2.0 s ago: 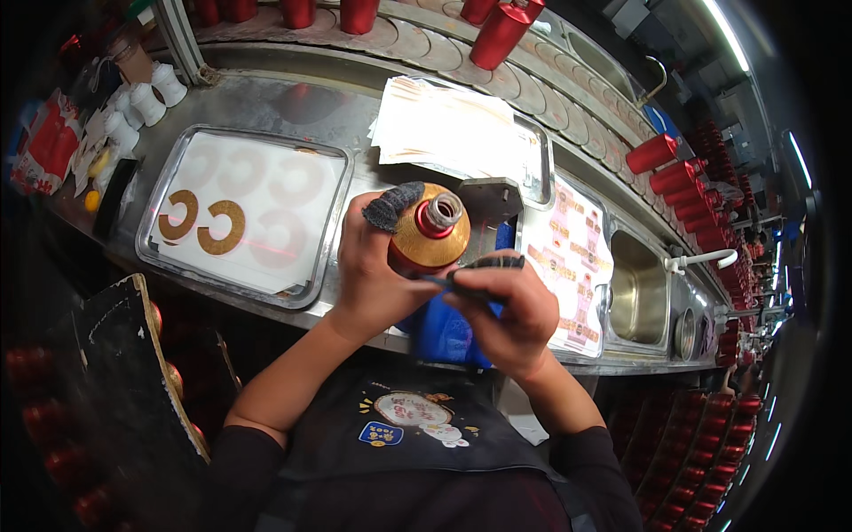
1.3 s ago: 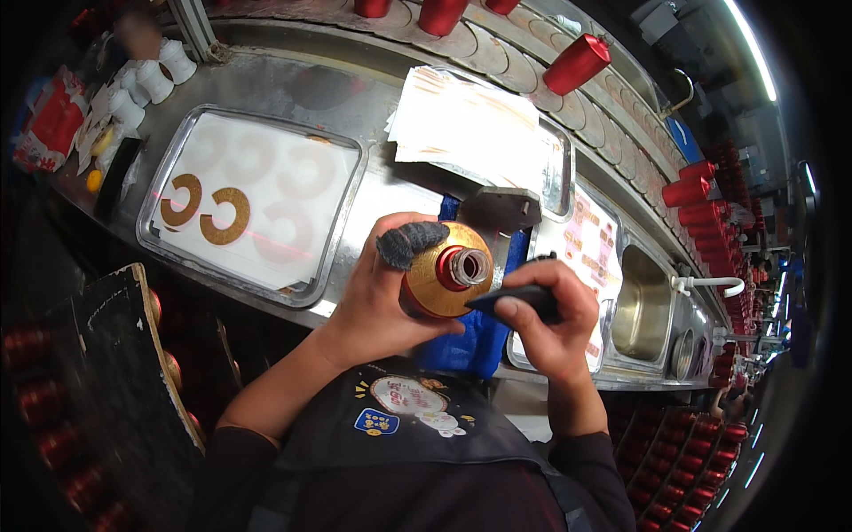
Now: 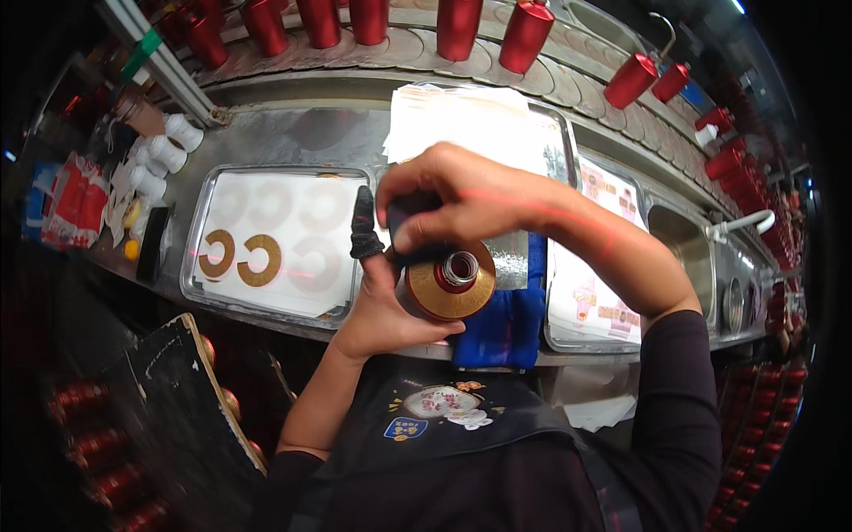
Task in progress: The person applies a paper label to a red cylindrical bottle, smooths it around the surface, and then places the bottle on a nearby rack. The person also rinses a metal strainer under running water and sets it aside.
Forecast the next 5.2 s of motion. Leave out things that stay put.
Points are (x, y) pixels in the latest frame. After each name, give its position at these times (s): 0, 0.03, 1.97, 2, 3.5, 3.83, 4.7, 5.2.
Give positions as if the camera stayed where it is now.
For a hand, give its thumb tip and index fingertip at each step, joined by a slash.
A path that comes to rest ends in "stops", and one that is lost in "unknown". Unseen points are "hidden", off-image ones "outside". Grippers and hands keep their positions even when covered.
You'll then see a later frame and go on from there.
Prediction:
red bottle with gold shoulder: (446, 282) (445, 278) (422, 237) (426, 240) (428, 239) (511, 309) (517, 280) (517, 280)
dark blue squeegee card: (411, 219) (421, 191) (447, 275) (445, 283) (539, 220) (574, 347) (582, 325) (586, 318)
left hand: (459, 321)/(405, 221) (459, 323)/(413, 223) (421, 262)/(401, 221) (432, 268)/(403, 222) (464, 274)/(402, 202) (543, 273)/(493, 228) (392, 109)/(357, 106) (383, 111)/(351, 99)
right hand: (415, 243)/(402, 224) (420, 227)/(410, 208) (451, 324)/(447, 319) (452, 324)/(446, 320) (537, 194)/(536, 177) (548, 366)/(559, 291) (560, 328)/(574, 276) (571, 297)/(584, 253)

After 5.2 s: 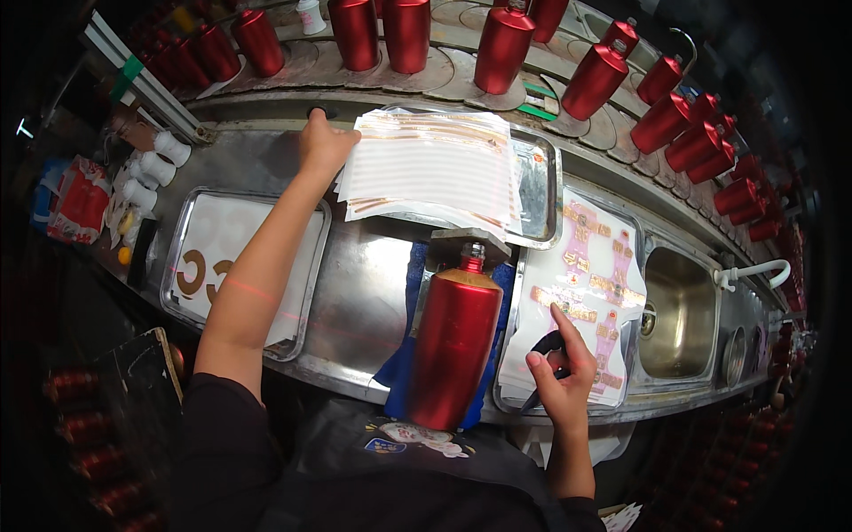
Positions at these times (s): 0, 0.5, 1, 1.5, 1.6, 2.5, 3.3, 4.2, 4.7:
dark blue squeegee card: (543, 384) (566, 365) (556, 255) (504, 224) (509, 230) (532, 457) (468, 457) (493, 457) (495, 458)
thin gold label strip: (419, 132) (447, 125) (557, 145) (554, 141) (568, 160) (487, 388) (440, 386) (470, 385) (467, 391)
left hand: (356, 136)/(326, 122) (407, 96)/(389, 87) (610, 100)/(591, 70) (625, 113)/(604, 84) (633, 110)/(614, 83) (452, 411)/(450, 367) (405, 389)/(391, 351) (429, 401)/(411, 343) (431, 405)/(413, 340)
right hand: (530, 359)/(554, 311) (566, 321)/(580, 280) (553, 205)/(544, 181) (503, 178)/(495, 151) (508, 184)/(497, 153) (516, 403)/(511, 403) (457, 410)/(469, 413) (479, 412)/(484, 414) (480, 414)/(485, 417)

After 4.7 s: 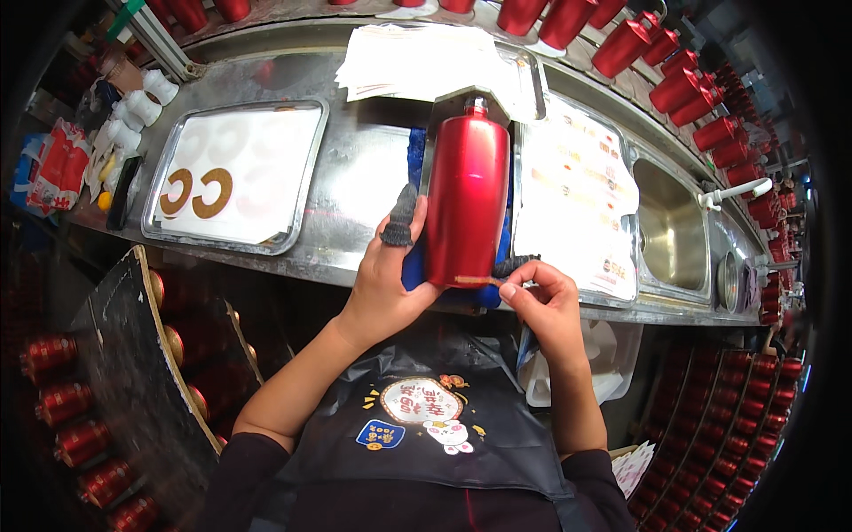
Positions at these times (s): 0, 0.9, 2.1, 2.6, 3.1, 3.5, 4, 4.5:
dark blue squeegee card: (527, 340) (541, 356) (523, 349) (526, 348) (525, 349) (527, 347) (523, 347) (514, 343)
left hand: (446, 285)/(424, 200) (440, 268)/(419, 196) (431, 272)/(415, 215) (453, 277)/(430, 212) (460, 274)/(433, 211) (454, 270)/(434, 212) (454, 274)/(431, 213) (444, 306)/(432, 275)
right hand: (503, 288)/(509, 292) (522, 300)/(530, 302) (505, 289)/(511, 297) (511, 289)/(514, 295) (511, 289)/(515, 295) (512, 287)/(515, 293) (509, 287)/(513, 294) (499, 286)/(506, 292)

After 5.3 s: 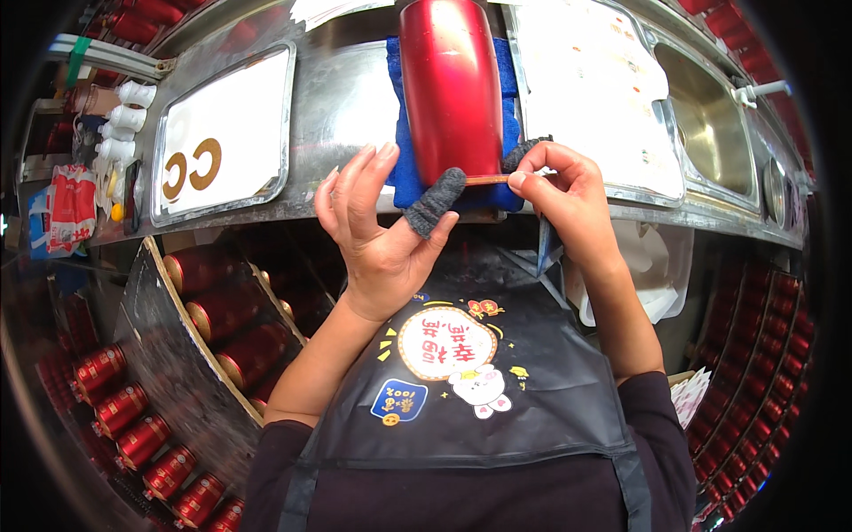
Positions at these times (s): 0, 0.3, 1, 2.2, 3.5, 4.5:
thin gold label strip: (483, 180) (463, 179) (466, 180) (466, 181) (466, 181) (482, 177)
left hand: (447, 217)/(433, 204) (465, 217)/(458, 209) (443, 206)/(416, 162) (455, 207)/(428, 155) (449, 201)/(424, 154) (472, 186)/(477, 146)

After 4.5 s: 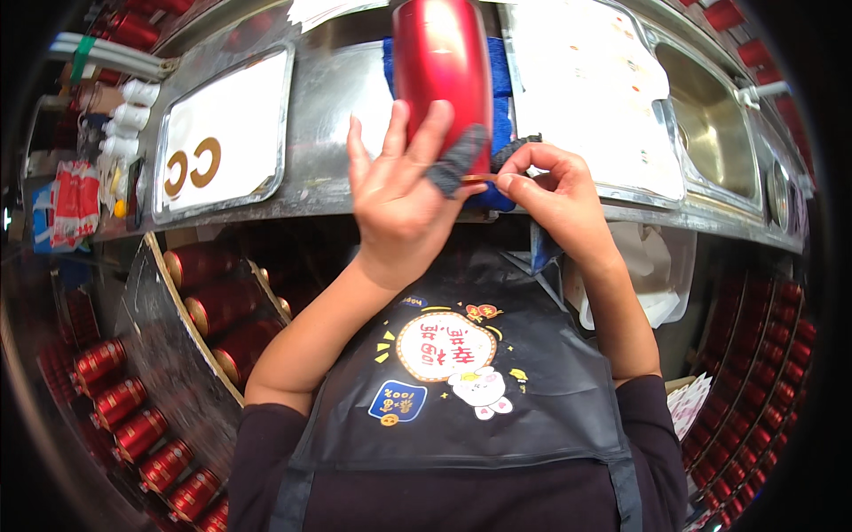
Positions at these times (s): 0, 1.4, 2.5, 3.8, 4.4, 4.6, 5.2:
dark blue squeegee card: (542, 247) (540, 248) (539, 246) (534, 250) (537, 244) (535, 241) (474, 260)
thin gold label strip: (478, 177) (461, 179) (477, 179) (453, 181) (447, 180) (483, 178) (466, 181)
left hand: (468, 186)/(472, 145) (456, 191)/(437, 132) (462, 184)/(460, 162) (441, 194)/(419, 151) (449, 202)/(458, 181) (455, 182)/(471, 149) (420, 173)/(408, 133)
right hand: (502, 180)/(507, 185) (498, 185)/(505, 188) (498, 183)/(502, 186) (495, 183)/(500, 187) (497, 176)/(502, 181) (496, 177)/(499, 183) (448, 183)/(497, 143)

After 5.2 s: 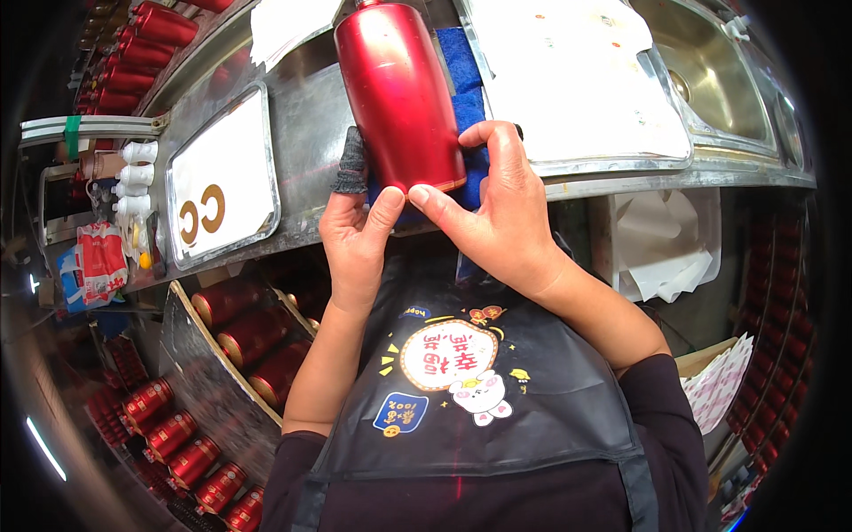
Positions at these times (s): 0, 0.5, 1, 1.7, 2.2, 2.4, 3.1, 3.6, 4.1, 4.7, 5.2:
dark blue squeegee card: (466, 266) (475, 265) (473, 267) (478, 264) (501, 240) (501, 236) (504, 238) (506, 239) hidden hidden (640, 157)
thin gold label strip: (445, 188) (425, 195) (446, 187) (431, 194) (424, 193) (433, 190) (437, 185) (433, 190) stops
left hand: (397, 190)/(380, 151) (407, 186)/(384, 148) (410, 196)/(375, 148) (419, 193)/(386, 146) (423, 196)/(402, 162) (427, 196)/(398, 149) (411, 186)/(375, 135) (445, 178)/(385, 111) (432, 194)/(396, 145) (430, 189)/(418, 131) (428, 201)/(419, 134)
right hand: (425, 194)/(470, 141) (446, 185)/(468, 145) (443, 190)/(464, 150) (456, 180)/(469, 147) (473, 221)/(465, 196) (478, 228)/(474, 197) (430, 236)/(403, 217) (485, 226)/(475, 199) (481, 224)/(473, 193) (470, 243)/(456, 210) (632, 82)/(631, 66)

